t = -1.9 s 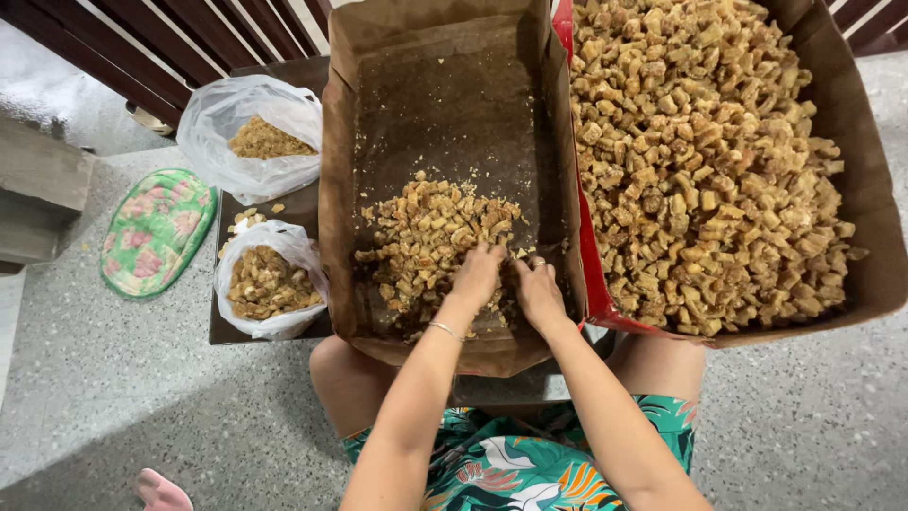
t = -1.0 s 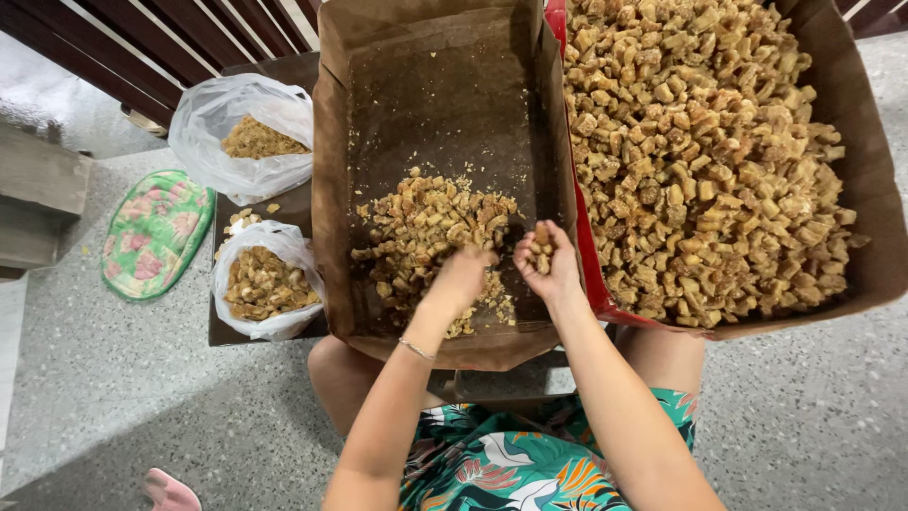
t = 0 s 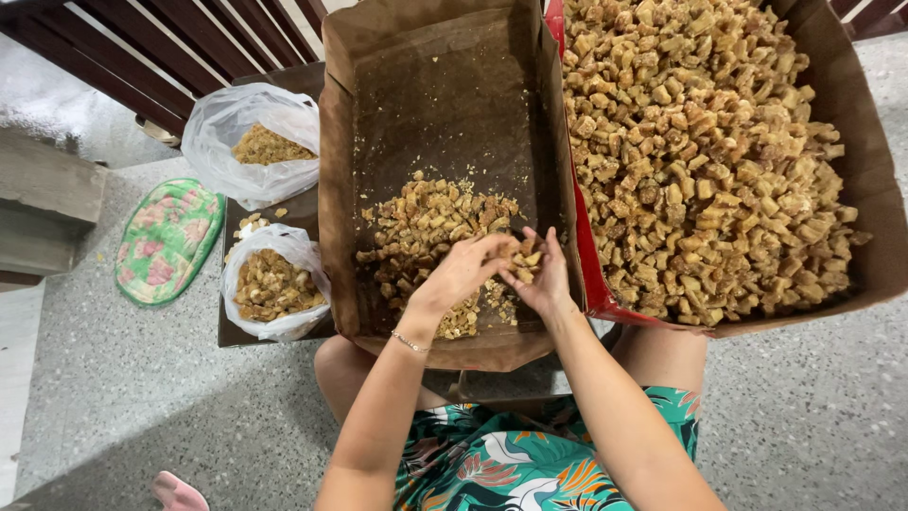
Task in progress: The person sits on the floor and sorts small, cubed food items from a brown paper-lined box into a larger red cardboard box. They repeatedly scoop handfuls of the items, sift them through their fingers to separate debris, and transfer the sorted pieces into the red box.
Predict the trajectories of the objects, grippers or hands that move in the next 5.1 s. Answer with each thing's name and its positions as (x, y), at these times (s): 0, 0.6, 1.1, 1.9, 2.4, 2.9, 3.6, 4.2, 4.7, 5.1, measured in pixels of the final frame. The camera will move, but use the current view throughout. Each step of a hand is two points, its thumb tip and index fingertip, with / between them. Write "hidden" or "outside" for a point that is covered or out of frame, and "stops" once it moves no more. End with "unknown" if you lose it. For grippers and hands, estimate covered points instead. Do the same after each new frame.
handful of golden food cubes: (526, 260) (532, 264) (518, 274) (518, 269) (482, 274) (515, 259) hidden hidden hidden hidden
left hand: (504, 259)/(509, 240) (486, 272)/(486, 270) (487, 220)/(495, 195) (472, 213)/(486, 204) (482, 264)/(489, 245) (417, 315)/(414, 299) (415, 313)/(416, 302) (434, 224)/(421, 194) (425, 223)/(425, 211) (454, 220)/(473, 239)
right hand: (553, 232)/(526, 233) (554, 236)/(530, 233) (534, 245)/(515, 246) (542, 242)/(517, 240) (511, 242)/(470, 246) (537, 232)/(514, 226) (705, 87)/(693, 109) (519, 247)/(514, 247) (517, 246)/(512, 246) (511, 235)/(479, 239)

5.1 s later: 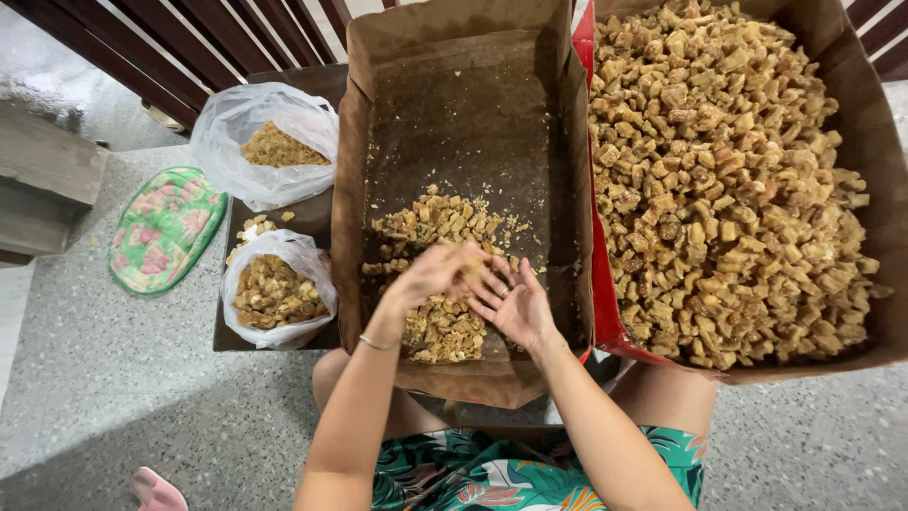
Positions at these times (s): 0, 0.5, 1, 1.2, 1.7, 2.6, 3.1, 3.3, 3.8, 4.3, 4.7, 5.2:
handful of golden food cubes: (470, 270) (511, 295) (510, 291) (521, 288) (498, 288) (501, 283) (515, 285) (519, 284) (497, 289) (535, 285) (501, 291) (515, 296)
left hand: (471, 245)/(488, 264) (501, 256)/(509, 244) (453, 257)/(458, 251) (508, 305)/(516, 283) (473, 279)/(482, 279) (471, 275)/(477, 262) (450, 247)/(449, 237) (455, 255)/(452, 238) (462, 261)/(471, 265) (478, 275)/(469, 257) (477, 275)/(488, 275) (515, 292)/(515, 282)
right hand: (527, 262)/(494, 263) (539, 262)/(500, 257) (524, 270)/(501, 258) (531, 263)/(497, 248) (515, 267)/(493, 264) (510, 273)/(499, 263) (529, 260)/(506, 269) (527, 265)/(516, 258) (504, 272)/(489, 266) (555, 264)/(543, 265) (512, 268)/(498, 276) (524, 267)/(512, 268)

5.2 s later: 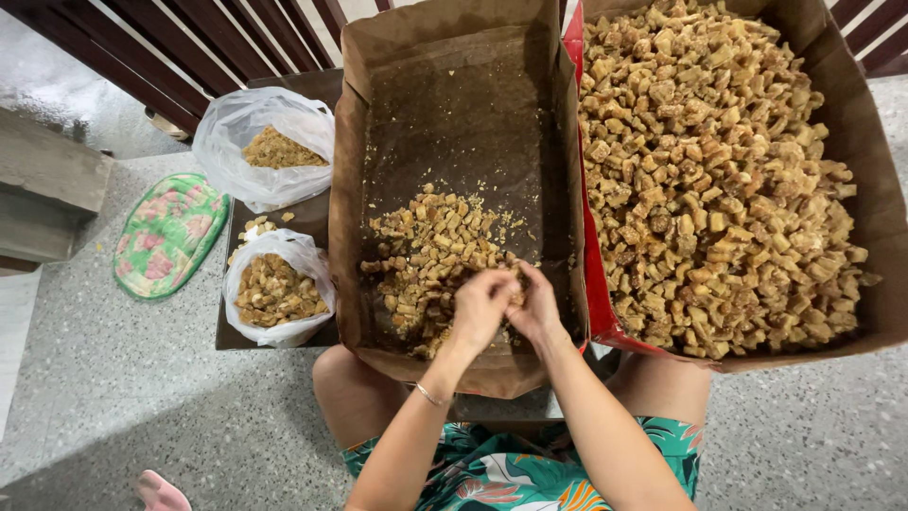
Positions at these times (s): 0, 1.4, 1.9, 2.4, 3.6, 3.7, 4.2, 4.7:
handful of golden food cubes: (514, 291) (511, 289) (608, 237) hidden hidden hidden hidden hidden
handful of golden food cubes: hidden hidden hidden hidden (521, 289) (517, 287) (520, 286) (497, 287)
left hand: (512, 286)/(512, 276) (507, 266)/(509, 248) (372, 289)/(369, 275) (404, 290)/(402, 261) (418, 240)/(414, 225) (411, 257)/(410, 241) (422, 286)/(423, 269) (468, 256)/(470, 237)
right hand: (522, 262)/(510, 263) (534, 257)/(502, 256) (631, 206)/(619, 214) (751, 162)/(735, 153) (536, 260)/(516, 269) (538, 259)/(519, 273) (543, 260)/(513, 259) (534, 263)/(495, 259)

